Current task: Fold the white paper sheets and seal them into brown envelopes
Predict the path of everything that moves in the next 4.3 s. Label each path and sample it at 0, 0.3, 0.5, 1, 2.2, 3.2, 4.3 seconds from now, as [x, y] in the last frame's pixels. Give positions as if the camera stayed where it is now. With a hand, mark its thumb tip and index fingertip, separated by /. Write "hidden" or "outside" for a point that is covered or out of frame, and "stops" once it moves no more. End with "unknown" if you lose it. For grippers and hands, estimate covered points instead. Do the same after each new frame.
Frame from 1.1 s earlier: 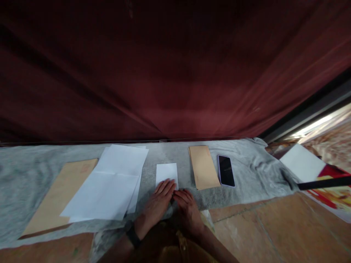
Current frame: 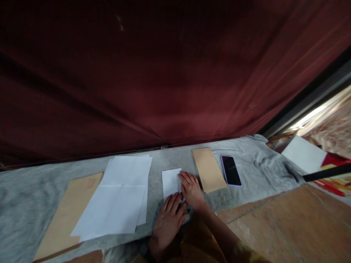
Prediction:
left hand: [186, 214]/[187, 202] [186, 214]/[187, 202] [186, 214]/[187, 202] [185, 213]/[187, 203] [181, 214]/[185, 203] [169, 192]/[167, 188] [172, 215]/[170, 200]
right hand: [184, 185]/[178, 175] [183, 185]/[178, 175] [183, 185]/[178, 175] [183, 185]/[178, 175] [184, 187]/[180, 188] [182, 204]/[175, 194] [185, 207]/[179, 197]

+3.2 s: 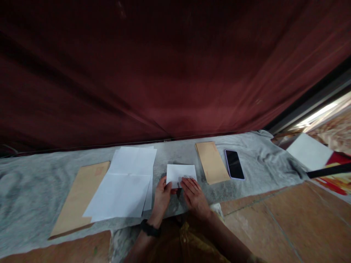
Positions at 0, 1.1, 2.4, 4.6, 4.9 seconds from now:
left hand: [173, 182]/[171, 179] [176, 203]/[174, 189] [182, 186]/[184, 176] [178, 199]/[179, 186] [181, 205]/[183, 192]
right hand: [186, 194]/[179, 184] [188, 196]/[183, 187] [189, 182]/[185, 173] [194, 177]/[188, 177] [192, 182]/[189, 172]

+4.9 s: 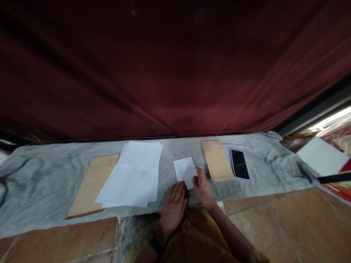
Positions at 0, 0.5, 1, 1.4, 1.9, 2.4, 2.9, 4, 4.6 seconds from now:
left hand: [185, 200]/[187, 187] [184, 203]/[186, 191] [185, 204]/[187, 191] [181, 197]/[181, 186] [184, 187]/[183, 182] [186, 190]/[188, 182] [175, 179]/[170, 173] [182, 191]/[184, 182] [180, 193]/[182, 186]
right hand: [196, 178]/[194, 169] [182, 183]/[176, 179] [180, 171]/[173, 166] [190, 195]/[182, 186] [189, 193]/[183, 185] [190, 178]/[187, 177] [191, 179]/[190, 179] [189, 192]/[184, 183] [200, 189]/[197, 177]

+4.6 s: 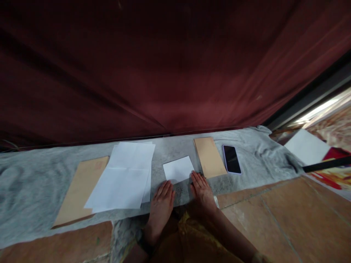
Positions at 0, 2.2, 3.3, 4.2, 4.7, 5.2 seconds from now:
brown envelope: [81, 190] [81, 190] [84, 189] [50, 197] [104, 175] [125, 175]
left hand: [173, 192]/[175, 185] [158, 173]/[158, 168] [77, 208]/[60, 210] [19, 217]/[8, 227] [105, 195]/[102, 197] [125, 192]/[124, 196]

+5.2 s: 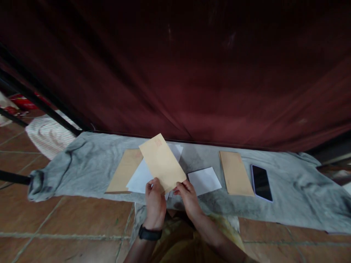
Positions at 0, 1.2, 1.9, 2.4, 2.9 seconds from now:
brown envelope: [163, 164] [181, 187] [178, 186] [181, 183] [184, 191]
left hand: [159, 178]/[157, 182] [177, 200]/[176, 175] [176, 198]/[179, 175] [179, 197]/[183, 174] [177, 204]/[190, 183]
right hand: [176, 182]/[175, 184] [191, 187]/[188, 188] [197, 184]/[195, 178] [205, 180]/[203, 180] [203, 191]/[198, 191]

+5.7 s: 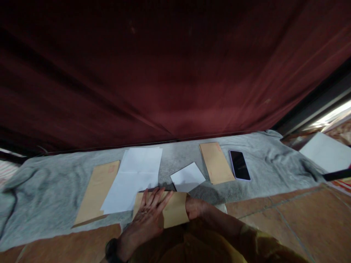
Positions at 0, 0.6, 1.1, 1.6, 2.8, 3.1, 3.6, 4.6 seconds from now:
brown envelope: [162, 209] [161, 210] [148, 202] [144, 200] [141, 192] [143, 192] [142, 189] [137, 197]
left hand: [157, 222]/[170, 194] [155, 226]/[169, 194] [147, 217]/[145, 181] [147, 213]/[135, 180] [137, 206]/[145, 177] [140, 208]/[146, 179] [140, 196]/[154, 174] [138, 203]/[155, 181]

